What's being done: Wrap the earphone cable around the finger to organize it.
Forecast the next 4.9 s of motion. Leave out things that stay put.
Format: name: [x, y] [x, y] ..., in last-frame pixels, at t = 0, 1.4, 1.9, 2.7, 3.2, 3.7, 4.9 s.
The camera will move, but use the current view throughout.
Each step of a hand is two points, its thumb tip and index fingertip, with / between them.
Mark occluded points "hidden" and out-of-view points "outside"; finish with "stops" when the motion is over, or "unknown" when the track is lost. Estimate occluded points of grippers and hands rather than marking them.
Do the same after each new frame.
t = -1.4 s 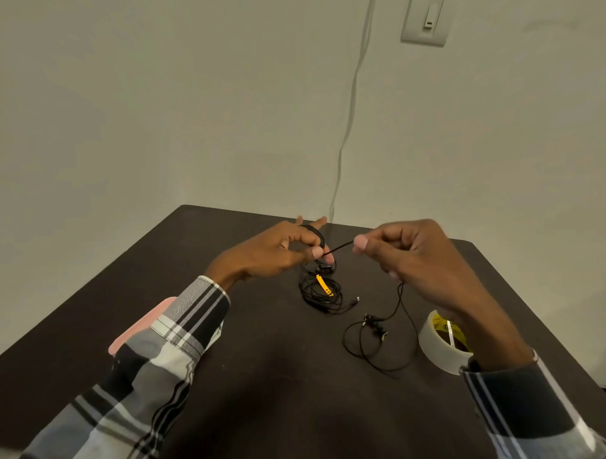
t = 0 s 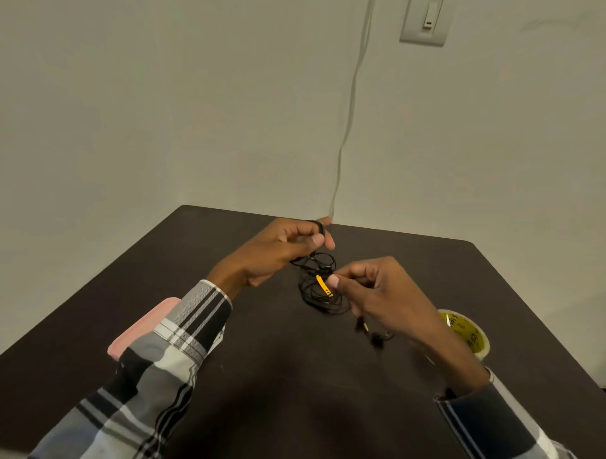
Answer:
black earphone cable: [314, 242] [300, 218] [287, 203] [299, 234] [326, 271] [338, 272] [339, 279]
left hand: [322, 241]/[331, 250] [299, 198]/[301, 200] [284, 180]/[285, 182] [306, 218]/[314, 227] [333, 263]/[333, 281] [341, 246]/[337, 267] [342, 246]/[348, 269]
right hand: [329, 274]/[325, 287] [342, 269]/[329, 281] [344, 282]/[326, 279] [334, 300]/[330, 318] [350, 256]/[335, 255] [347, 248]/[335, 238] [354, 263]/[350, 251]

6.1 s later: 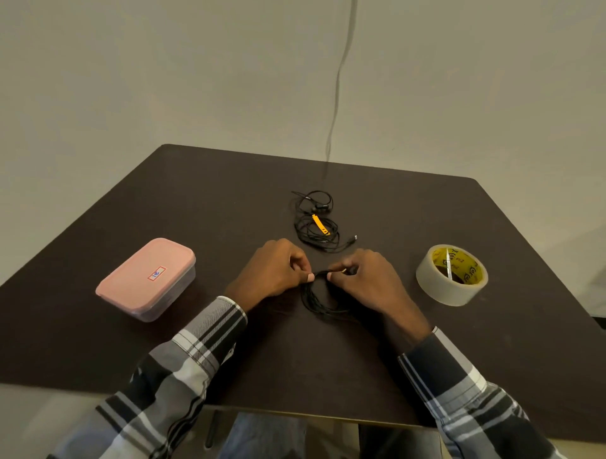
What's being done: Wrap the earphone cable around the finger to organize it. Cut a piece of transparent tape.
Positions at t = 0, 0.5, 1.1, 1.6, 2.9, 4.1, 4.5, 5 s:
roll of transparent tape: [452, 274] [452, 274] [452, 274] [452, 274] [452, 274] [413, 250] [384, 237] [369, 240]
small metal scissors: [449, 267] [449, 267] [449, 267] [449, 266] [451, 230] [434, 248] [406, 241] [399, 254]
left hand: [313, 277]/[308, 275] [307, 260]/[308, 265] [358, 235]/[354, 242] [415, 265]/[418, 233] [445, 212]/[441, 212] [393, 215]/[400, 209] [365, 206]/[373, 203] [361, 192]/[372, 212]
right hand: [329, 273]/[324, 269] [339, 248]/[336, 255] [430, 208]/[427, 218] [447, 256]/[454, 256] [441, 234]/[443, 222] [417, 262]/[418, 254] [388, 254]/[389, 245] [381, 266]/[386, 251]

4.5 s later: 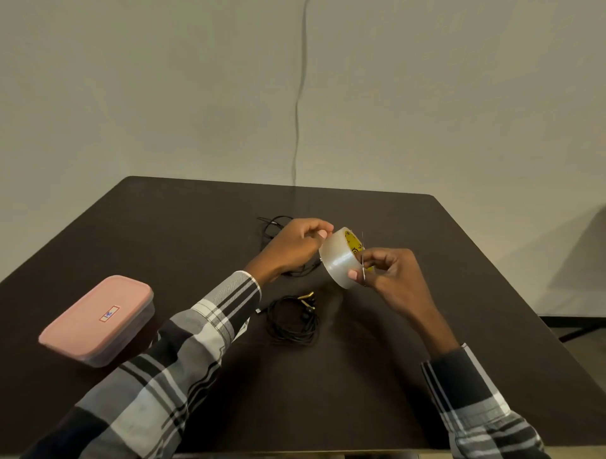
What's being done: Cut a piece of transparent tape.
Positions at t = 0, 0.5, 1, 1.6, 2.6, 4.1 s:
roll of transparent tape: [343, 257] [327, 262] [331, 267] [336, 268] [334, 269] [334, 275]
small metal scissors: [363, 260] [356, 274] [364, 275] [373, 272] [361, 258] [355, 249]
left hand: [323, 229]/[332, 225] [318, 216]/[332, 233] [312, 245]/[320, 241] [311, 247]/[319, 245] [313, 244]/[319, 245] [335, 217]/[334, 218]
right hand: [348, 274]/[348, 265] [341, 286]/[343, 272] [348, 291]/[347, 275] [359, 289]/[353, 278] [344, 270]/[345, 273] [337, 254]/[344, 274]

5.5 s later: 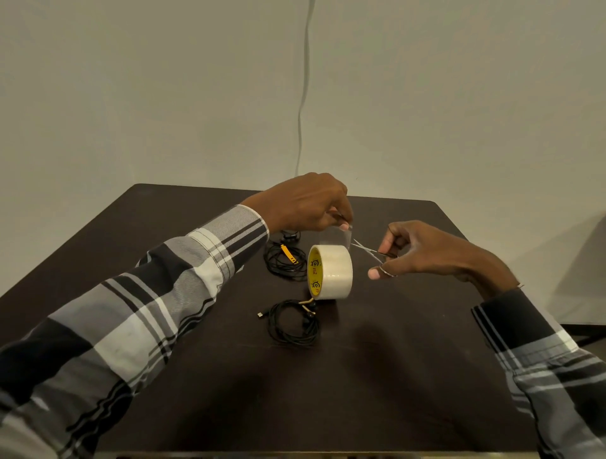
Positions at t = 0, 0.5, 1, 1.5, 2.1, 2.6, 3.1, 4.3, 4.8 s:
roll of transparent tape: [329, 272] [333, 272] [344, 274] [345, 275] [343, 274] [342, 278] [344, 281] [346, 281] [342, 273]
small metal scissors: [370, 252] [373, 252] [383, 252] [383, 251] [388, 250] [387, 256] [382, 253] [385, 266] [366, 262]
piece of transparent tape: [334, 236] [340, 235] [352, 239] [352, 239] [351, 238] [351, 241] [350, 241] [355, 240] [342, 227]
left hand: [348, 224]/[352, 226] [353, 225]/[358, 226] [365, 231]/[368, 233] [364, 229]/[368, 231] [364, 229]/[367, 231] [363, 231]/[364, 233] [363, 231]/[363, 234] [366, 230]/[368, 233] [350, 214]/[349, 216]
right hand: [371, 273]/[381, 255] [375, 273]/[385, 253] [386, 272]/[396, 253] [388, 272]/[396, 253] [392, 271]/[400, 253] [390, 279]/[399, 257] [384, 274]/[394, 255] [385, 284]/[385, 276] [347, 280]/[358, 279]

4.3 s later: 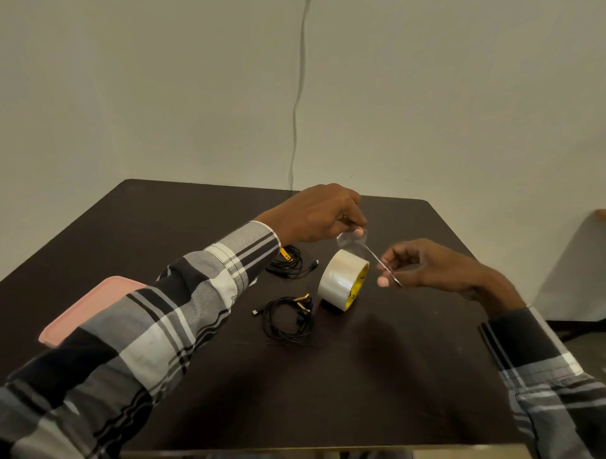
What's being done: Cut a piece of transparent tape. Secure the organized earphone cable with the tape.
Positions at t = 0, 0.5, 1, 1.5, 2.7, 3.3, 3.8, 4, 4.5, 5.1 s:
roll of transparent tape: [344, 279] [339, 272] [367, 283] [380, 304] stops
small metal scissors: [382, 264] [363, 260] [360, 256] [381, 285] [383, 290] [382, 294] stops
piece of transparent tape: [351, 238] [338, 226] [323, 219] [329, 244] [345, 256] [321, 255] [300, 286] [292, 292] [288, 296] [292, 283]
left hand: [362, 228]/[364, 231] [346, 212]/[345, 215] [328, 204]/[326, 210] [327, 240]/[330, 241] [339, 252]/[344, 250] [309, 247]/[319, 248] [274, 278]/[273, 280] [285, 305]/[278, 301] [279, 302]/[276, 299] [285, 295]/[287, 297]
right hand: [381, 282]/[381, 274] [343, 279]/[353, 277] [358, 281]/[363, 277] [371, 281]/[387, 282] [383, 285]/[390, 287] [320, 254]/[332, 244] [305, 287]/[312, 266] [295, 291]/[304, 272] [285, 304]/[295, 282] [287, 295]/[297, 272]

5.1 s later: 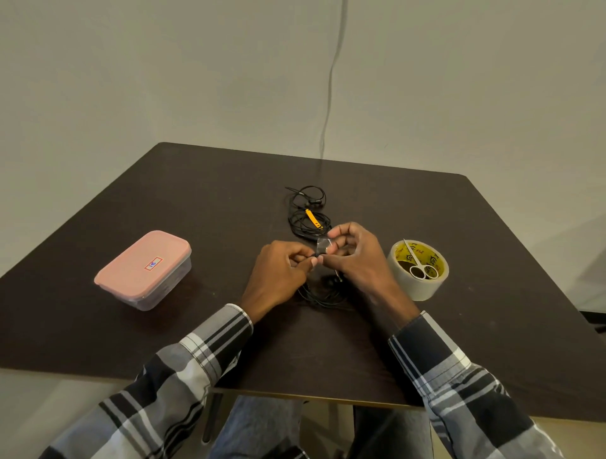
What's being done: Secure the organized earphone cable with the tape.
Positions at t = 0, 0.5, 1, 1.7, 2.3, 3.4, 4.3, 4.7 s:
piece of transparent tape: [323, 248] [325, 246] [328, 247] [328, 252] [330, 251] [321, 252] [322, 259] [323, 261]
left hand: [315, 259]/[318, 261] [321, 250]/[321, 258] [322, 247]/[324, 254] [324, 254]/[325, 252] [326, 258]/[323, 255] [315, 250]/[321, 244] [316, 254]/[314, 271] [319, 257]/[325, 270]
right hand: [317, 259]/[328, 237] [316, 257]/[325, 227] [318, 252]/[326, 225] [317, 258]/[325, 240] [326, 266]/[333, 238] [320, 253]/[316, 245] [329, 261]/[317, 252] [320, 268]/[320, 255]

